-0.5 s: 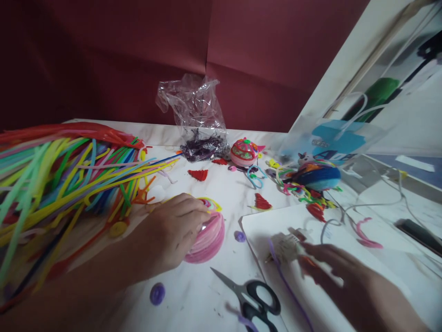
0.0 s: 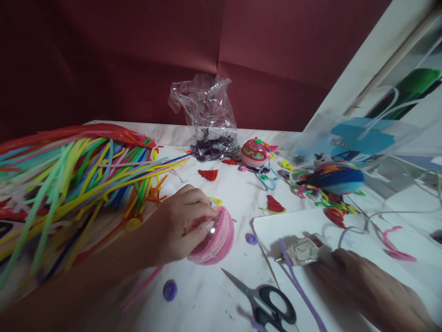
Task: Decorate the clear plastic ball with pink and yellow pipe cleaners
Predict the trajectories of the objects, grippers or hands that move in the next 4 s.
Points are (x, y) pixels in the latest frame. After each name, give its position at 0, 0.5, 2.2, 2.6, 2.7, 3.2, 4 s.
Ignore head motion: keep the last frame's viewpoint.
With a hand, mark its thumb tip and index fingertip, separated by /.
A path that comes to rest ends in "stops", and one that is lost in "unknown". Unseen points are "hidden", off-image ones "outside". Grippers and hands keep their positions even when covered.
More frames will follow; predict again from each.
white hot glue gun: (336, 241) (343, 220) (278, 201) (282, 205) (284, 210) (294, 225) (308, 227)
left hand: (209, 220)/(219, 222) (212, 223)/(216, 230) (212, 233)/(228, 233) (210, 234)/(224, 231) (210, 236)/(221, 233) (208, 232)/(212, 231) (213, 231)/(223, 226)

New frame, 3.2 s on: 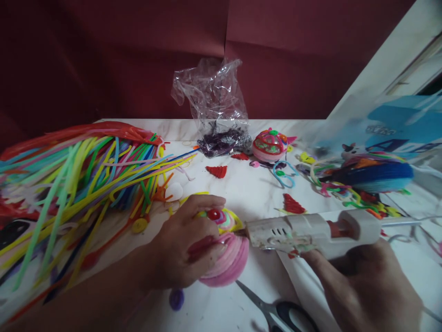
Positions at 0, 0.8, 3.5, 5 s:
white hot glue gun: (321, 235) (341, 240) (309, 221) (303, 220)
left hand: (215, 242)/(220, 242) (220, 242)/(232, 236) (217, 235)/(232, 229) (218, 236)/(232, 233)
right hand: (305, 242)/(339, 254) (324, 242)/(348, 256) (301, 233)/(330, 256) (298, 241)/(326, 271)

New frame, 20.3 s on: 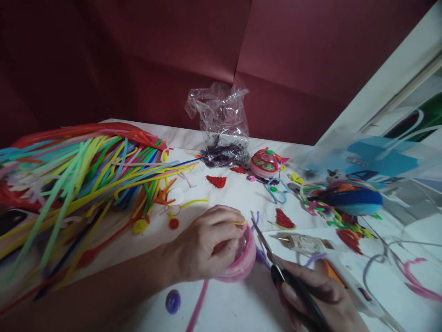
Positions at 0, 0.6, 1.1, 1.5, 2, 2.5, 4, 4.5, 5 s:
clear plastic ball wrapped in pink and yellow pipe cleaners: (235, 251) (236, 251) (237, 250) (237, 249) (236, 247) (234, 245) (235, 262) (225, 265) (223, 266)
black-handled scissors: (278, 272) (275, 269) (278, 266) (280, 265) (279, 264) (283, 268) (263, 278) (267, 272) (263, 274)
left hand: (237, 239)/(248, 243) (236, 243)/(251, 244) (231, 239)/(262, 239) (248, 281)/(256, 249) (240, 264)/(259, 244) (233, 262)/(256, 243) (227, 260)/(252, 249) (208, 273)/(231, 267) (211, 275)/(230, 262)
right hand: (279, 283)/(267, 267) (280, 278)/(286, 303) (282, 274)/(288, 297) (280, 274)/(279, 290) (278, 273)/(275, 287) (283, 276)/(262, 265) (258, 285)/(242, 266) (265, 289)/(244, 254) (247, 283)/(235, 277)

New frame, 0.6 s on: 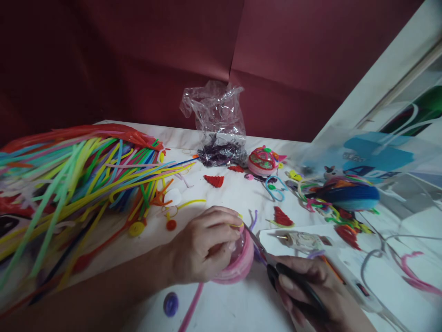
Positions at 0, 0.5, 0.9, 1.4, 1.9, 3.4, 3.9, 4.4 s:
clear plastic ball wrapped in pink and yellow pipe cleaners: (232, 252) (233, 251) (233, 250) (232, 248) (230, 246) (230, 263) (220, 267) (218, 269)
black-handled scissors: (271, 268) (275, 265) (277, 265) (275, 264) (279, 267) (260, 277) (264, 271) (260, 274)
left hand: (231, 244)/(247, 244) (227, 240)/(258, 239) (245, 282)/(253, 249) (236, 265)/(255, 244) (229, 263)/(252, 243) (223, 261)/(248, 250) (203, 276)/(226, 269) (207, 278)/(225, 264)
right hand: (276, 278)/(283, 303) (279, 274)/(285, 297) (276, 274)/(276, 290) (274, 273)/(272, 287) (280, 276)/(259, 264) (256, 285)/(240, 266) (262, 289)/(241, 254) (243, 284)/(232, 278)

